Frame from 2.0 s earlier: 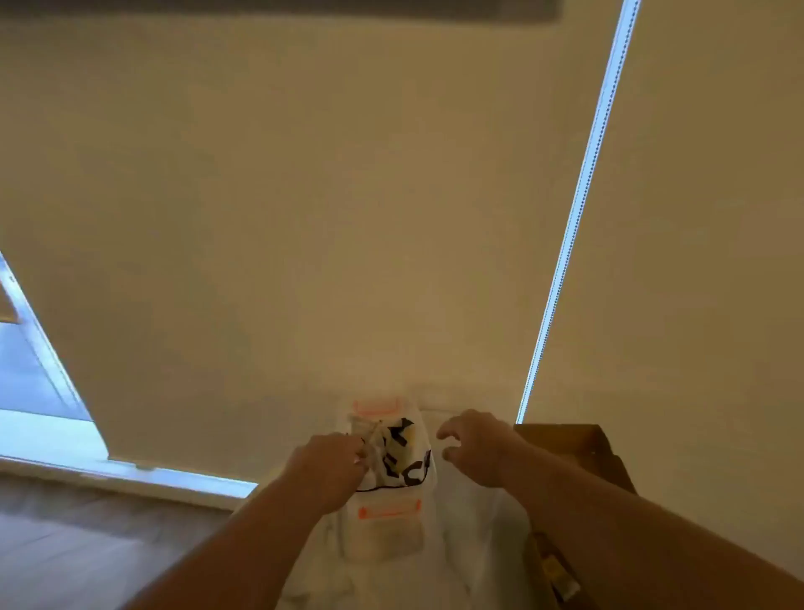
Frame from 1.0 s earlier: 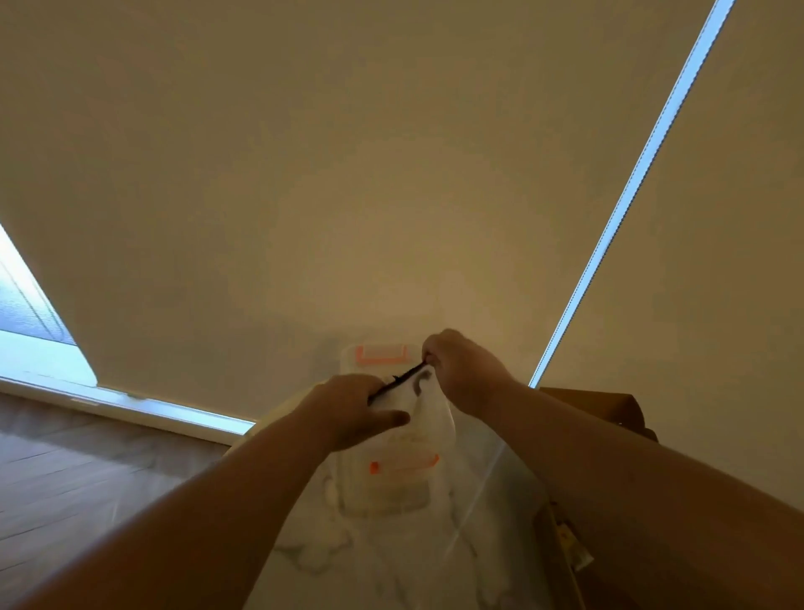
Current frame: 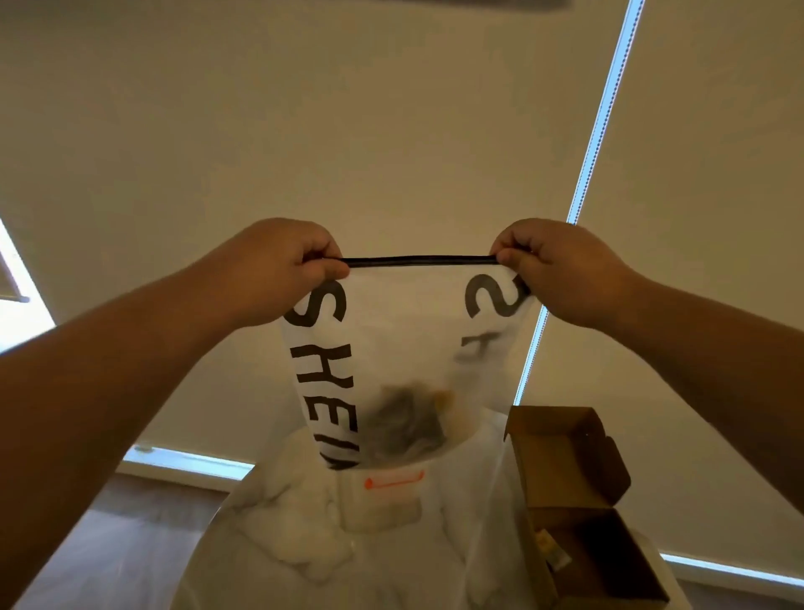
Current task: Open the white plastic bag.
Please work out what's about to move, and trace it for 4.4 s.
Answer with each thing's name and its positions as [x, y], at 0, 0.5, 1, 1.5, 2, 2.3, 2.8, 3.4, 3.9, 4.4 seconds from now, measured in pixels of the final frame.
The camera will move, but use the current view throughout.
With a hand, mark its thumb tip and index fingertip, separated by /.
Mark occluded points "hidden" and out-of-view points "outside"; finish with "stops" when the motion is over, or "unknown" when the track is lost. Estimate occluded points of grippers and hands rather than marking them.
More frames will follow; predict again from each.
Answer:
white plastic zip bag with black lettering: [400, 358] [397, 510] [409, 588] outside outside outside outside outside outside outside
left hand: [347, 263]/[344, 273] [348, 395]/[342, 405] [351, 575]/[350, 587] [360, 601]/outside [367, 604]/[383, 565] outside outside outside outside [380, 595]/outside
right hand: [503, 248]/[493, 261] [490, 383]/[480, 393] [496, 557]/[477, 562] [485, 608]/[487, 595] [513, 603]/[505, 600] outside outside outside [570, 600]/[565, 601] [553, 603]/outside

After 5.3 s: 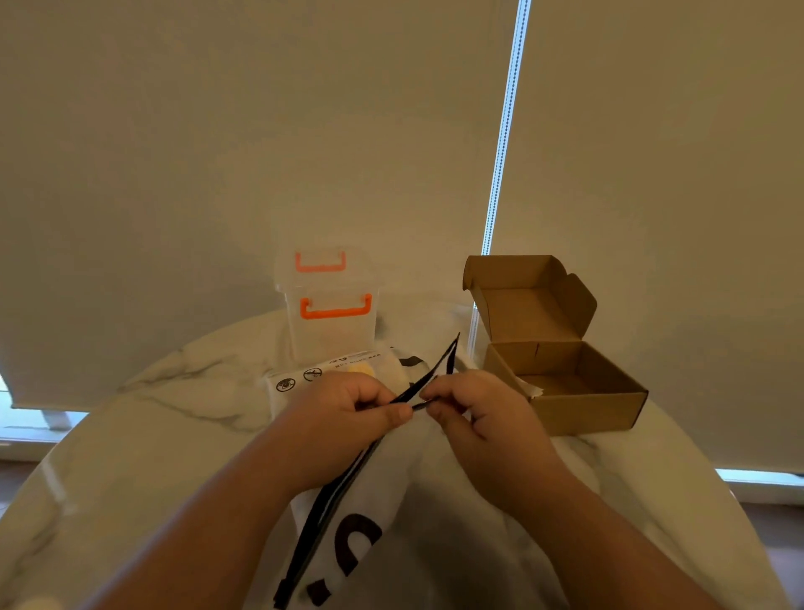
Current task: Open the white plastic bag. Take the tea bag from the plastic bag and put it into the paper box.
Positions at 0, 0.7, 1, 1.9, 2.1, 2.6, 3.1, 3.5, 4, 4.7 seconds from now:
white plastic zip bag with black lettering: [358, 472] [388, 437] [395, 462] [404, 416] [386, 432] [359, 404] [389, 405] [379, 399] [370, 399] [376, 380]
tea bag with yellow tag: hidden hidden hidden hidden hidden hidden [415, 440] [415, 440] [412, 444] [428, 414]
left hand: [413, 404]/[405, 425] [405, 324]/[418, 303] [406, 405]/[439, 413] [399, 404]/[378, 349] [345, 384]/[353, 383] [507, 481]/[501, 462] [373, 358]/[364, 358] [390, 422]/[391, 425] [405, 446]/[410, 426] [433, 411]/[430, 415]
right hand: [428, 398]/[405, 386] [450, 418]/[446, 429] [426, 431]/[427, 377] [398, 433]/[396, 455] [418, 495]/[390, 463] [417, 468]/[401, 455] [406, 466]/[431, 486] [439, 422]/[444, 450] [437, 445]/[429, 429] [425, 421]/[433, 427]

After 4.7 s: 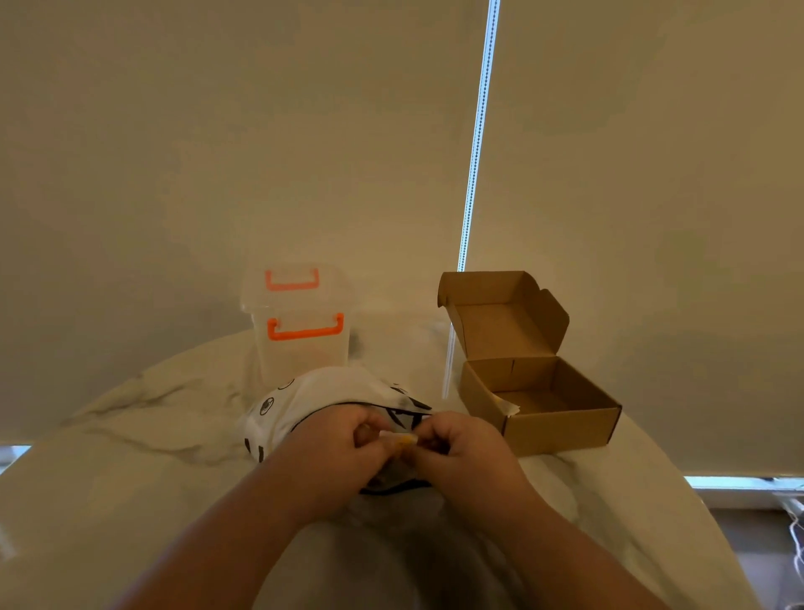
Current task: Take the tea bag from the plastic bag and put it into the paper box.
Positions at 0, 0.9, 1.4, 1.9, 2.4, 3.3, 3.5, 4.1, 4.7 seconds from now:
white plastic zip bag with black lettering: [345, 405] [375, 439] [374, 431] [371, 433] [369, 435] [334, 418] [337, 426] [345, 433] [368, 443]
brown cardboard box: [524, 361] [524, 361] [524, 361] [520, 362] [517, 360] [502, 364] stops
tea bag with yellow tag: [400, 440] [528, 348] [515, 402] [498, 401] [487, 401] [465, 399] stops
tea bag with yellow tag: hidden hidden hidden hidden hidden hidden [371, 453] [378, 442] [494, 370]
left hand: [406, 436]/[403, 440] [375, 405]/[397, 415] [374, 411]/[397, 414] [366, 406]/[388, 410] [363, 407]/[387, 408] [344, 447]/[350, 433] [339, 463]/[353, 443] [367, 409]/[369, 410] [337, 401]/[363, 369]
right hand: [398, 447]/[407, 453] [543, 339]/[545, 335] [523, 384]/[522, 388] [499, 385]/[499, 383] [474, 382]/[467, 389] [386, 461]/[370, 446] [378, 473]/[368, 455] [368, 439]/[368, 452] [504, 363]/[503, 358]

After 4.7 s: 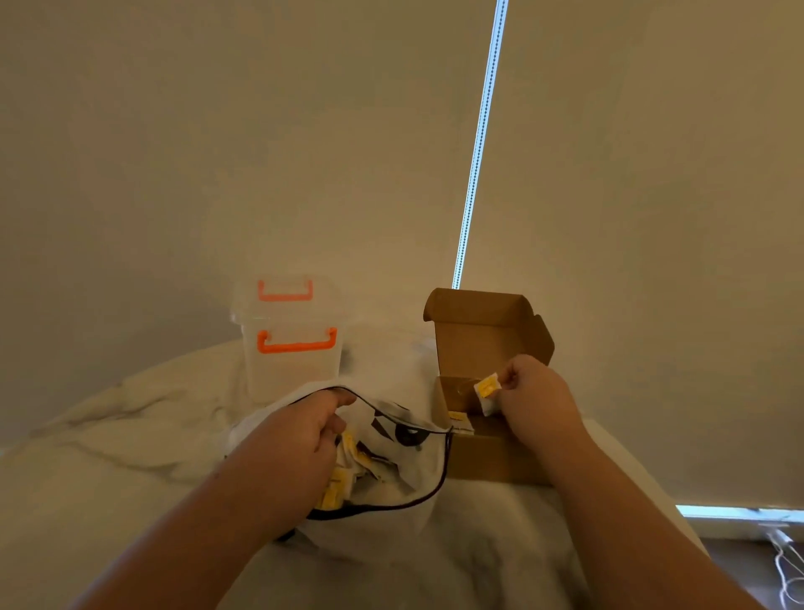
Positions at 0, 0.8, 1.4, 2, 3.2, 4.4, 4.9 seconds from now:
white plastic zip bag with black lettering: [358, 468] [331, 460] [320, 468] [329, 487] [353, 479] [345, 479] [362, 478]
tea bag with yellow tag: [489, 394] [484, 422] stops
tea bag with yellow tag: hidden hidden [351, 493] [350, 469] [507, 424] stops
tea bag with yellow tag: hidden hidden hidden hidden hidden [374, 459] [521, 400]
left hand: [328, 422]/[356, 389] [331, 444]/[348, 432] [325, 481]/[327, 472] [354, 455]/[346, 451] [294, 473]/[342, 390] [318, 458]/[348, 375] [319, 447]/[351, 369]
right hand: [499, 387]/[499, 382] [371, 443]/[348, 442] [357, 515]/[350, 487] [358, 472]/[351, 466] [518, 393]/[508, 392] [386, 432]/[363, 433] [529, 389]/[518, 376]

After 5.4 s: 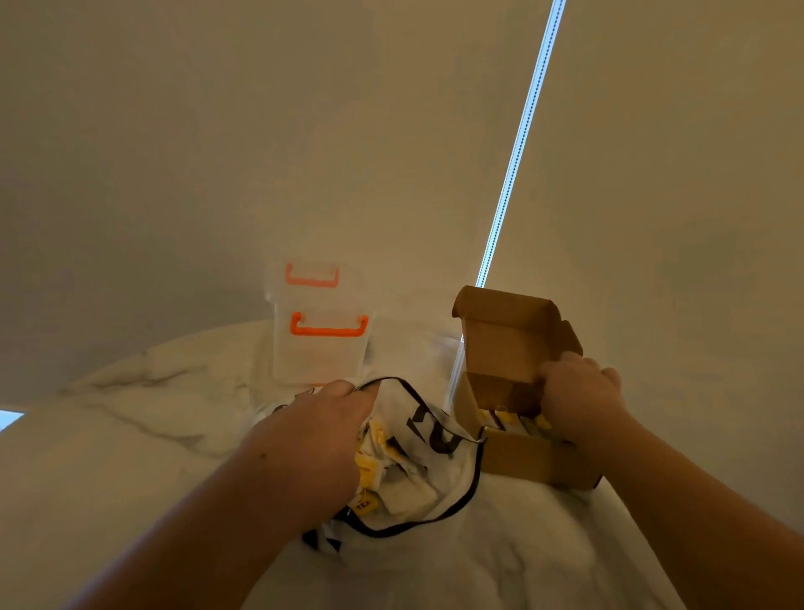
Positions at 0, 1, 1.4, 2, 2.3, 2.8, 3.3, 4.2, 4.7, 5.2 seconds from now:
white plastic zip bag with black lettering: [383, 463] [358, 465] [363, 462] [381, 460] [382, 460] [363, 464] [364, 472] [371, 472] [398, 464] [395, 467]
tea bag with yellow tag: hidden [368, 473] [380, 450] [515, 397] [507, 422] stops
tea bag with yellow tag: hidden hidden hidden hidden hidden hidden [394, 474] [406, 465] [557, 386] [530, 426]
left hand: [351, 437]/[387, 361] [323, 451]/[380, 374] [324, 442]/[374, 358] [325, 439]/[376, 360] [323, 435]/[374, 357] [330, 450]/[377, 369] [348, 465]/[381, 425] [362, 442]/[398, 415] [361, 437]/[397, 400] [373, 436]/[400, 396]
right hand: [550, 397]/[542, 386] [370, 472]/[369, 462] [393, 442]/[393, 444] [526, 387]/[511, 381] [522, 377]/[513, 377] [394, 458]/[371, 454] [402, 480]/[391, 470] [416, 458]/[408, 468] [579, 376]/[573, 370] [558, 384]/[543, 376]

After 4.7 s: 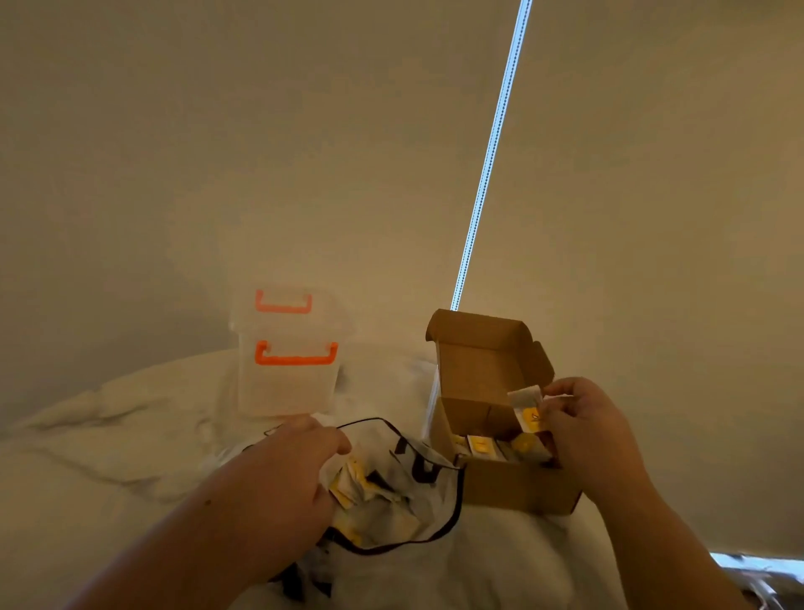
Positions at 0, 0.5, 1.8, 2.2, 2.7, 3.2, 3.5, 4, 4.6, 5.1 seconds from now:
white plastic zip bag with black lettering: [364, 501] [362, 503] [349, 512] [365, 510] [370, 512] [361, 511] [339, 512] [341, 509] [371, 505] [371, 508]
tea bag with yellow tag: [529, 409] [504, 451] [504, 451] [504, 451] [504, 451] hidden hidden hidden hidden hidden
tea bag with yellow tag: hidden hidden [394, 503] [429, 464] [527, 418] [519, 438] [513, 454] [513, 454] hidden hidden
tea bag with yellow tag: hidden hidden [353, 538] [353, 538] [353, 538] [353, 538] [353, 538] [351, 540] [456, 424] [482, 426]
left hand: [326, 472]/[364, 431] [338, 471]/[367, 427] [346, 502]/[373, 433] [350, 499]/[373, 421] [355, 500]/[374, 422] [339, 495]/[369, 425] [326, 499]/[363, 450] [324, 499]/[362, 447] [351, 476]/[369, 440] [361, 477]/[371, 439]
right hand: [549, 398]/[542, 392] [530, 407]/[515, 399] [393, 519]/[380, 512] [435, 453]/[416, 434] [538, 417]/[530, 413] [480, 415]/[476, 419] [366, 514]/[352, 504] [357, 540]/[354, 516] [456, 416]/[457, 403] [499, 429]/[480, 426]

